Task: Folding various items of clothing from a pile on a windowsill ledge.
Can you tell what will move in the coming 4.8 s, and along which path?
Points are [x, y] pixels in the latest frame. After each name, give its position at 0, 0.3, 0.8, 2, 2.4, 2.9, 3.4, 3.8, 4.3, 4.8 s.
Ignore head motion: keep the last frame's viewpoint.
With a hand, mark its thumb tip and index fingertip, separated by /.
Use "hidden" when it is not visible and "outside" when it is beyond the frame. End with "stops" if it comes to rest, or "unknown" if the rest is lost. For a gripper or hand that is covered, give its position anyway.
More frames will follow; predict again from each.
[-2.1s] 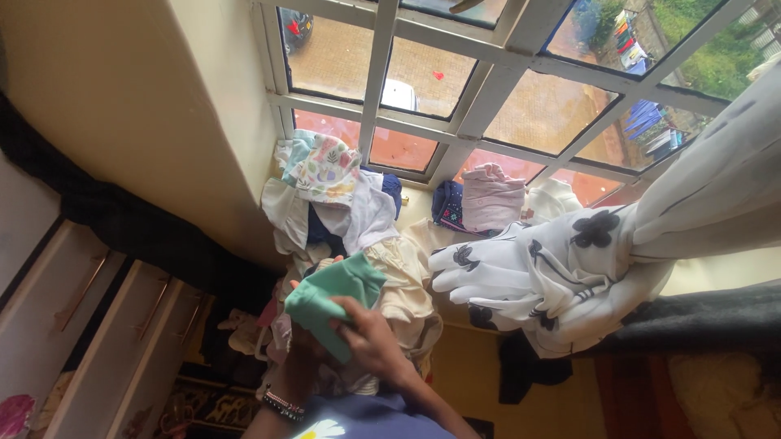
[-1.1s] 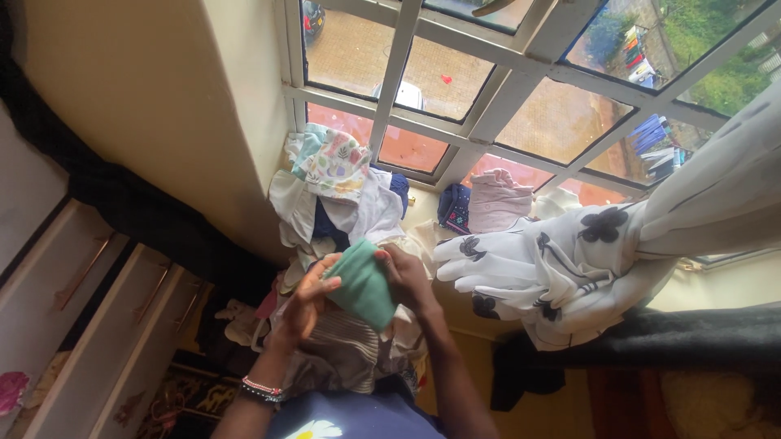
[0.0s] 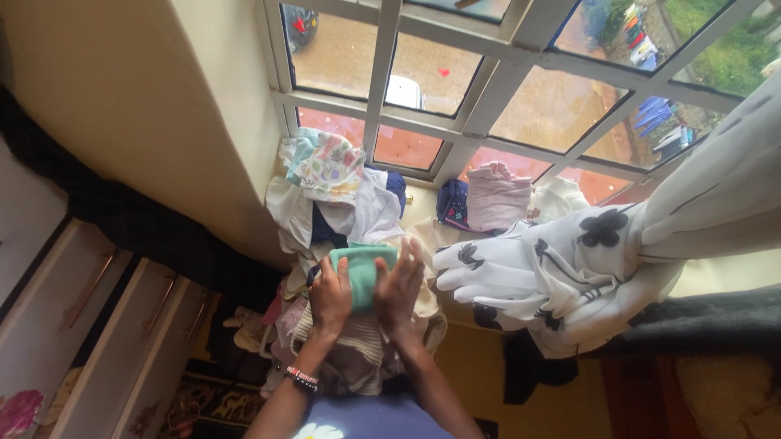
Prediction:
left hand: [344, 258]/[336, 257] [342, 261]/[335, 257] [357, 270]/[351, 265] [345, 288]/[341, 288] [351, 284]/[348, 284] [350, 306]/[349, 278] [342, 314]/[341, 304] [344, 291]/[340, 281] [344, 290]/[339, 291] [341, 277]/[330, 276]
right hand: [377, 262]/[398, 243] [330, 285]/[341, 245] [374, 266]/[392, 230] [364, 298]/[374, 292] [365, 310]/[362, 295] [368, 309]/[371, 294] [374, 310]/[369, 304] [368, 308]/[362, 284] [370, 302]/[367, 289] [342, 315]/[342, 307]

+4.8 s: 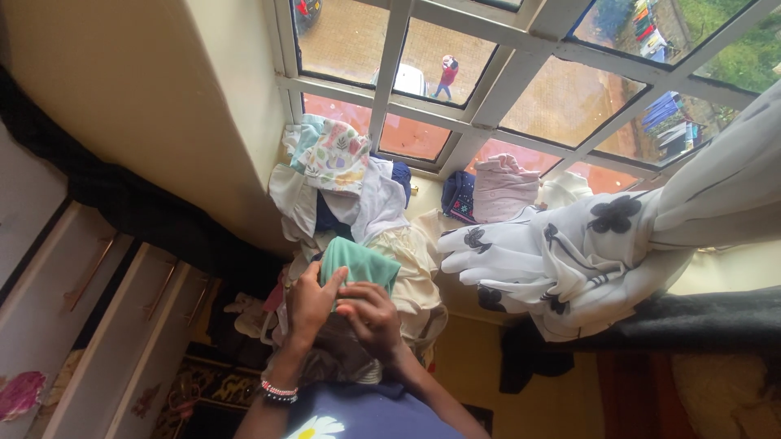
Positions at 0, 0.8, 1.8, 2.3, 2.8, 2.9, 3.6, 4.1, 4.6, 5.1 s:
mint green garment: [359, 267] [357, 273] [355, 286] [350, 291] [556, 338] [760, 389] hidden hidden hidden hidden
beige ribbed sweater: [338, 341] [338, 341] [338, 341] [338, 341] [338, 341] [338, 341] [338, 341] [338, 341] [312, 309] [375, 318]
left hand: [343, 268]/[332, 266] [359, 308]/[350, 268] [354, 279]/[334, 255] [337, 274]/[331, 261] [307, 274]/[315, 270] [299, 271]/[306, 269] [275, 278]/[282, 276] [315, 284]/[309, 277] [293, 263]/[306, 254] [343, 292]/[344, 258]
right hand: [344, 305]/[344, 297] [381, 276]/[389, 270] [376, 274]/[389, 270] [357, 299]/[361, 272] [605, 309]/[605, 270] [732, 370]/[738, 327] [614, 203]/[610, 200] [686, 211]/[686, 221] [668, 367]/[689, 357] [390, 295]/[365, 276]

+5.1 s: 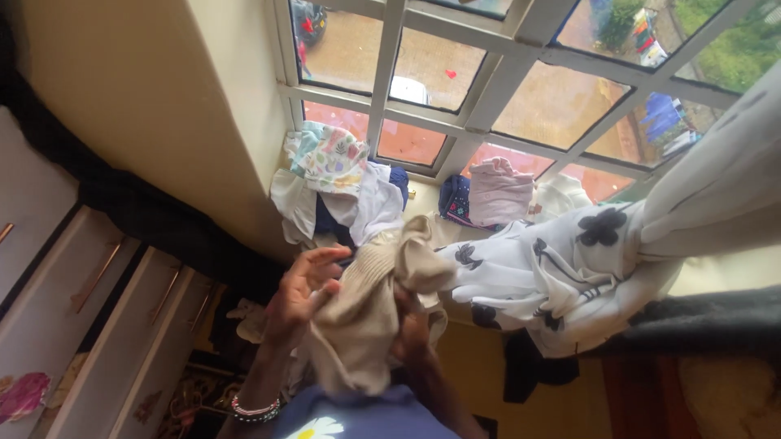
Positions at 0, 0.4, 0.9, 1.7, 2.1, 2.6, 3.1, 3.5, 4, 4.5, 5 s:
beige ribbed sweater: [366, 305] [364, 312] [355, 307] [353, 309] [378, 281] [366, 324] [388, 295] [381, 303] [382, 249] [369, 249] [369, 249]
left hand: [341, 286]/[342, 254] [336, 281]/[356, 275] [331, 298]/[345, 279] [304, 262]/[345, 255] [349, 287]/[354, 269] [370, 268]/[379, 277] [334, 315]/[331, 300] [299, 304]/[283, 291] [313, 187]/[303, 170] [303, 290]/[307, 290] [312, 303]/[308, 301]
right hand: [387, 290]/[364, 273] [367, 327]/[359, 304] [380, 296]/[365, 286] [373, 268]/[371, 264] [431, 230]/[415, 228] [362, 287]/[360, 245] [453, 227]/[455, 228] [490, 256]/[495, 253] [459, 201]/[469, 194] [397, 324]/[406, 293] [438, 297]/[435, 288]

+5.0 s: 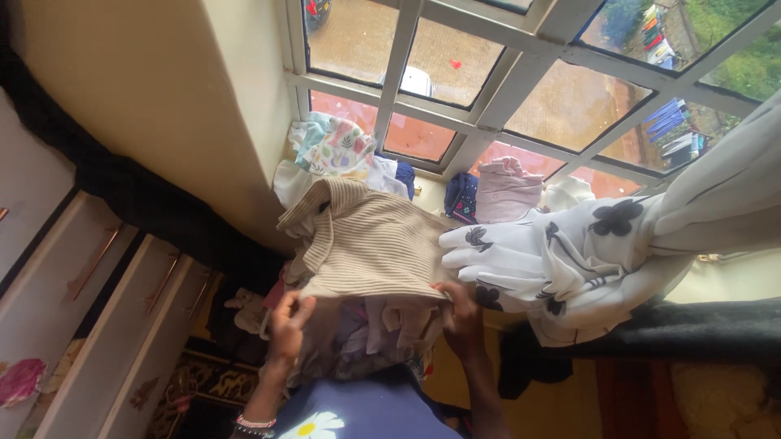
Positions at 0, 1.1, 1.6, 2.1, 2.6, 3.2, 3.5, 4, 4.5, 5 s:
beige ribbed sweater: [372, 246] [372, 268] [370, 264] [371, 266] [370, 275] [371, 259] [370, 258] [370, 256] [371, 259] [365, 260]
left hand: [313, 300]/[309, 298] [287, 279]/[289, 275] [322, 318]/[305, 311] [297, 321]/[294, 333] [275, 352]/[305, 317] [286, 260]/[285, 242] [298, 244]/[290, 226] [283, 287]/[275, 282] [304, 262]/[318, 268] [268, 278]/[284, 264]
right hand: [441, 296]/[439, 287] [411, 319]/[419, 304] [422, 327]/[423, 308] [421, 323]/[418, 309] [446, 328]/[438, 324] [455, 284]/[453, 278] [452, 278]/[449, 279] [452, 283]/[456, 282] [410, 297]/[385, 296] [466, 290]/[458, 281]

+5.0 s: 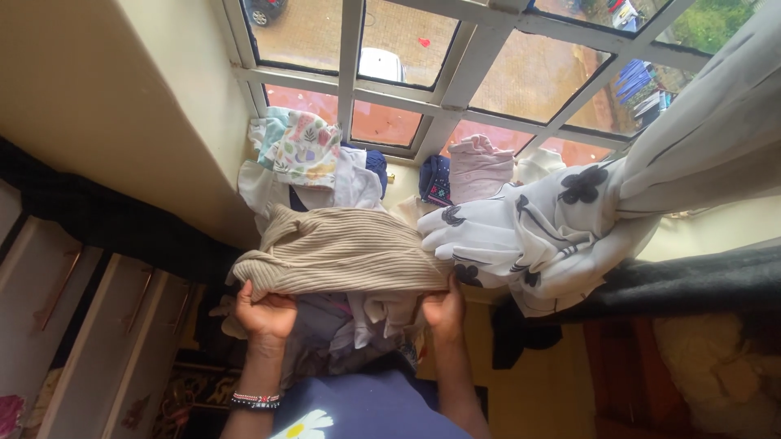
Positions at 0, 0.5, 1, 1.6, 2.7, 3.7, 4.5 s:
left hand: [246, 281]/[261, 265] [262, 279]/[277, 264] [297, 287]/[299, 273] [313, 282]/[313, 271] [303, 291]/[303, 278] [320, 274]/[317, 271] [315, 271]/[304, 270]
right hand: [451, 273]/[442, 265] [443, 281]/[444, 273] [394, 292]/[406, 282] [250, 257]/[248, 245] [389, 279]/[404, 253] [390, 290]/[399, 274] [402, 280]/[405, 274]

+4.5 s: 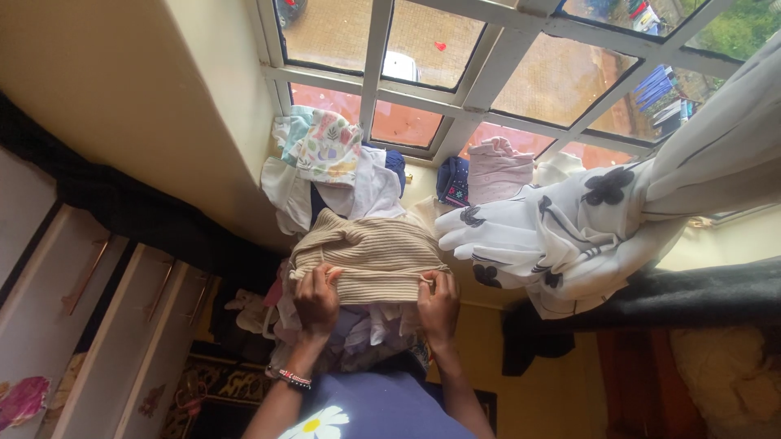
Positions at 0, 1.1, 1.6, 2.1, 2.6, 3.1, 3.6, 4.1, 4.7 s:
beige ribbed sweater: [370, 259] [369, 259] [376, 269] [374, 275] [375, 276] [369, 267] [371, 260] stops
left hand: [338, 269]/[327, 268] [330, 231]/[334, 215] [335, 238]/[341, 229] [308, 269]/[314, 262] [346, 263]/[338, 246] [336, 250]/[327, 245] [355, 269]/[355, 251] [342, 266]/[346, 255] [332, 273]/[341, 264]
right hand: [422, 283]/[425, 277] [403, 245]/[415, 222] [428, 255]/[432, 246] [451, 284]/[451, 271] [423, 272]/[425, 250] [418, 226]/[423, 226] [426, 243]/[433, 260] [438, 233]/[435, 226] [425, 232]/[431, 225]

